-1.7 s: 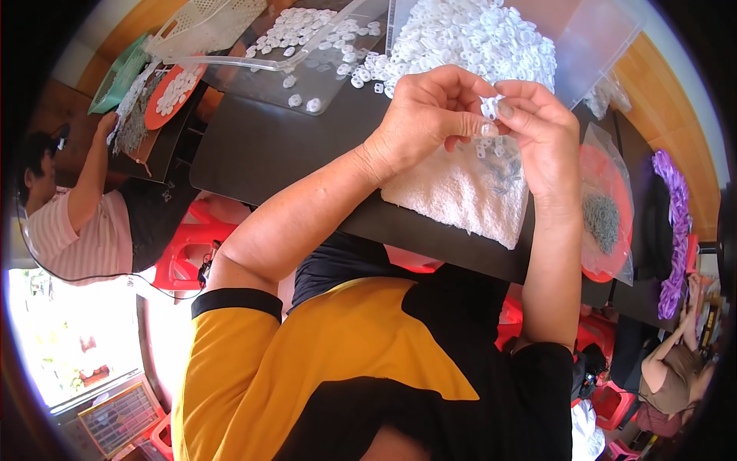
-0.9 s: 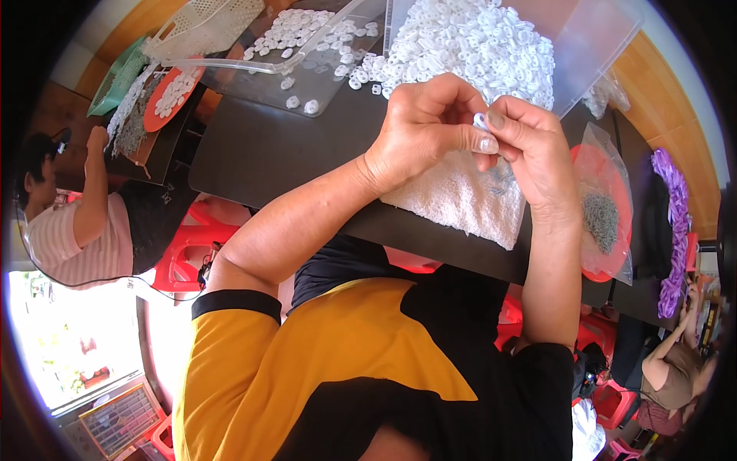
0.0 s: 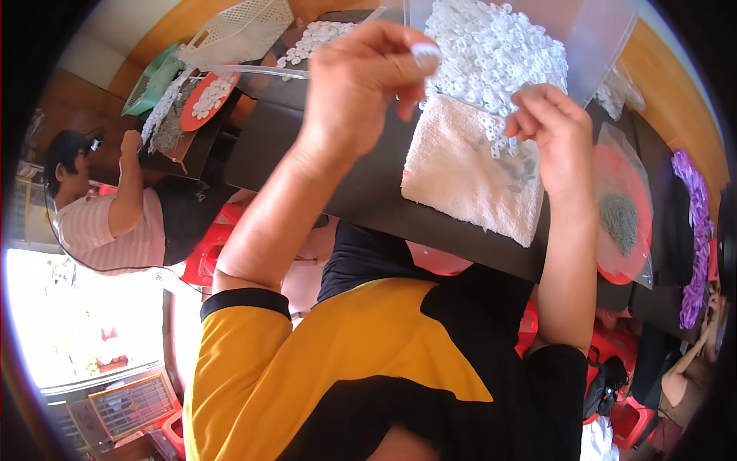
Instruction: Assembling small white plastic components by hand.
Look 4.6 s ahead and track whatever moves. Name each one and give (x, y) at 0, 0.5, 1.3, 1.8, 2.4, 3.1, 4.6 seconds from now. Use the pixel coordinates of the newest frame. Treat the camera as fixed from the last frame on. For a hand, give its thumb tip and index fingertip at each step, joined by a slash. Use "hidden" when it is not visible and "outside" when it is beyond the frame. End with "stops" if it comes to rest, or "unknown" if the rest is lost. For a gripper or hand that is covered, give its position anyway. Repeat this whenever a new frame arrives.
white rounded plastic shell: (425, 51) (475, 115) (470, 126) hidden hidden hidden hidden
left hand: (432, 57)/(429, 51) (479, 128)/(474, 107) (480, 141)/(468, 124) (315, 17)/(309, 3) (473, 144)/(469, 136) (484, 94)/(486, 114) (490, 111)/(486, 93)
right hand: (528, 89)/(516, 101) (487, 108)/(483, 119) (482, 115)/(473, 127) (548, 84)/(535, 96) (527, 86)/(520, 97) (500, 109)/(495, 104) (499, 101)/(499, 100)

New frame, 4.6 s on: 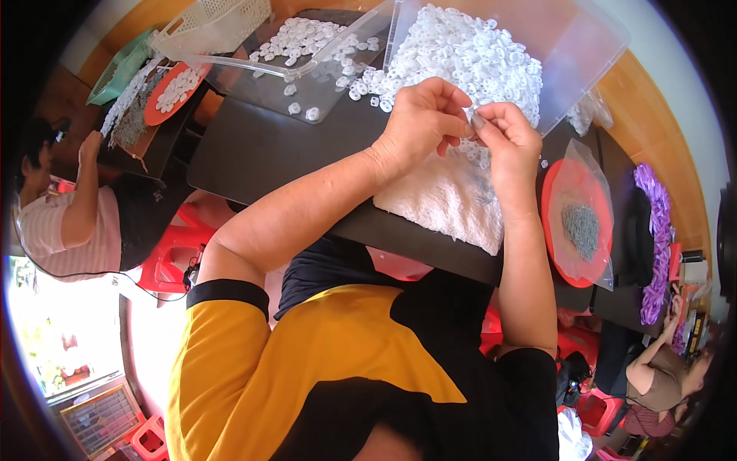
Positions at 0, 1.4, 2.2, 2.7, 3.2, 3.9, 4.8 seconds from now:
left hand: (468, 126)/(465, 109) (461, 107)/(461, 113) (465, 120)/(465, 120) (459, 121)/(457, 121) (456, 115)/(454, 114) (458, 120)/(456, 124) (443, 102)/(442, 105)
right hand: (477, 117)/(477, 117) (469, 120)/(467, 121) (479, 121)/(479, 121) (472, 121)/(470, 125) (474, 114)/(469, 117) (467, 117)/(468, 124) (525, 139)/(526, 134)

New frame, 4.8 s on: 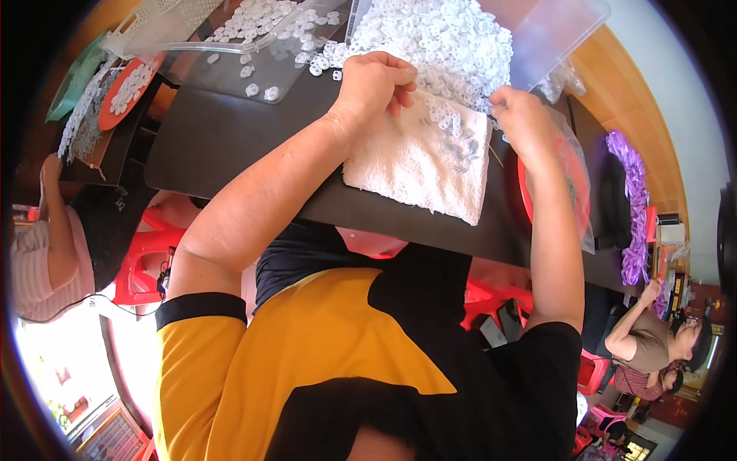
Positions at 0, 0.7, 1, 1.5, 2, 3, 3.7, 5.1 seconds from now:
white rounded plastic shell: hidden (441, 93) (412, 117) (433, 101) (454, 86) (455, 87) (450, 96) (449, 104)
small white plastic insert with holes: hidden hidden hidden hidden hidden (446, 84) (442, 96) (444, 104)
left hand: (412, 71)/(410, 75) (405, 64)/(406, 68) (402, 56)/(403, 60) (405, 62)/(405, 65) (425, 79)/(423, 81) (445, 91)/(441, 84) (452, 109)/(447, 91) (456, 124)/(446, 99)
right hand: (498, 106)/(497, 102) (448, 97)/(455, 92) (446, 104)/(438, 102) (412, 125)/(415, 121) (460, 82)/(454, 83) (462, 82)/(451, 86) (460, 87)/(450, 100) (460, 93)/(450, 108)

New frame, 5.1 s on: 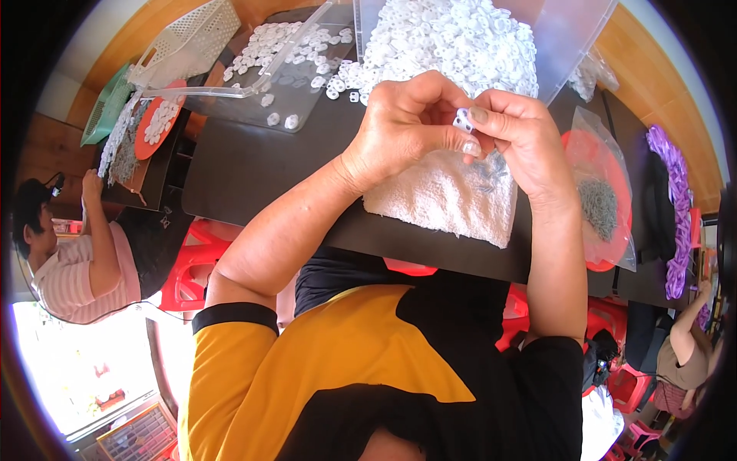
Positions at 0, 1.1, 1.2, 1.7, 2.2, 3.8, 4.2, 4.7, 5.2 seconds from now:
white rounded plastic shell: (464, 120) outside hidden hidden hidden hidden hidden hidden hidden
small white plastic insert with holes: hidden hidden hidden hidden (435, 99) (469, 95) (467, 95) (466, 93) (461, 93)
left hand: (474, 141)/(461, 115) outside (247, 11)/outside (458, 166)/(459, 162) (424, 89)/(427, 102) (461, 96)/(463, 105) (464, 106)/(458, 101) (466, 105)/(458, 105) (449, 89)/(450, 92)
right hand: (474, 106)/(467, 124) (506, 76)/(500, 97) (505, 74)/(497, 94) (507, 71)/(500, 86) (451, 110)/(442, 94) (470, 91)/(471, 89) (474, 89)/(475, 87) (473, 92)/(473, 89) (474, 91)/(471, 91)

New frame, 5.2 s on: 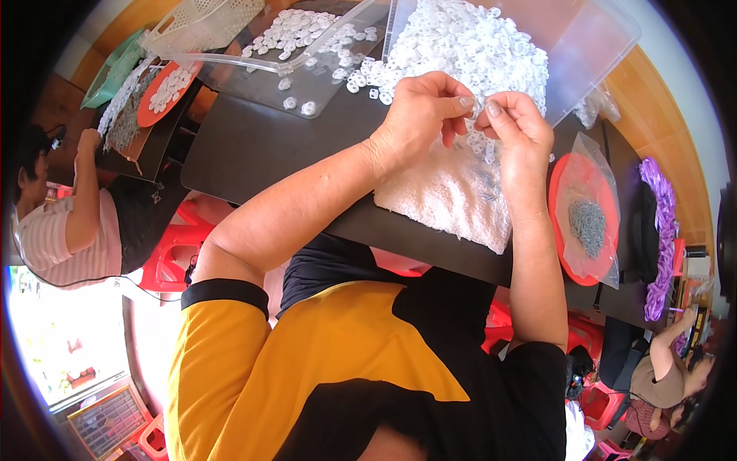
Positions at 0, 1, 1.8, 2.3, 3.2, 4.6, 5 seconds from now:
small white plastic insert with holes: (479, 105) (472, 106) (469, 101) (468, 105) (466, 111) (461, 103) (459, 98)
left hand: (469, 99)/(468, 103) (466, 107)/(465, 107) (464, 105)/(462, 102) (464, 109)/(463, 107) (460, 112)/(457, 111) (462, 108)/(458, 109) (458, 104)/(457, 104)
right hand: (491, 105)/(487, 105) (478, 110)/(476, 114) (481, 112)/(479, 107) (481, 115)/(478, 111) (476, 114)/(476, 111) (485, 85)/(482, 79) (481, 73)/(481, 65)

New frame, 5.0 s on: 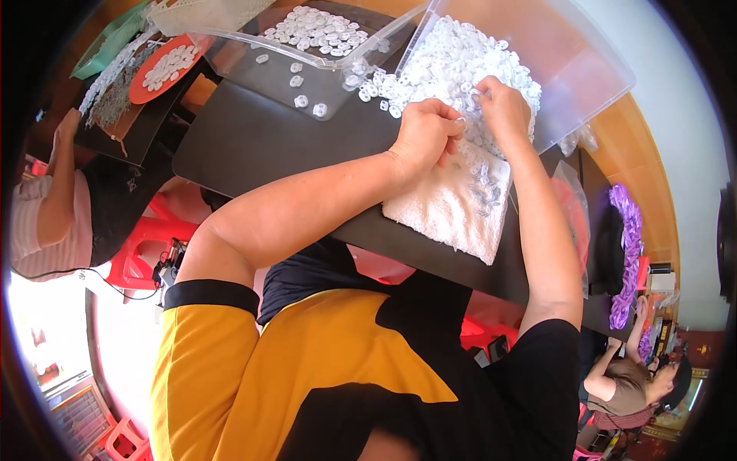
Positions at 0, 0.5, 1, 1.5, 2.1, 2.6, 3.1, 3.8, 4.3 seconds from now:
white rounded plastic shell: hidden hidden hidden (479, 121) (484, 128) (481, 130) (483, 132) (480, 145) (484, 136)
small white plastic insert with holes: (462, 120) (438, 86) hidden hidden hidden hidden (476, 131) (475, 146) (477, 133)
left hand: (460, 125)/(458, 125) (438, 88)/(438, 89) (441, 92)/(441, 90) (451, 105)/(449, 106) (463, 122)/(460, 123) (465, 126)/(462, 126) (477, 138)/(475, 126) (482, 163)/(481, 139) (478, 144)/(477, 130)
right hand: (479, 98)/(479, 90) (458, 135)/(451, 133) (448, 142)/(446, 137) (477, 122)/(476, 120) (489, 127)/(485, 115) (485, 128)/(480, 115) (493, 127)/(491, 112) (491, 138)/(484, 147) (490, 137)/(484, 145)

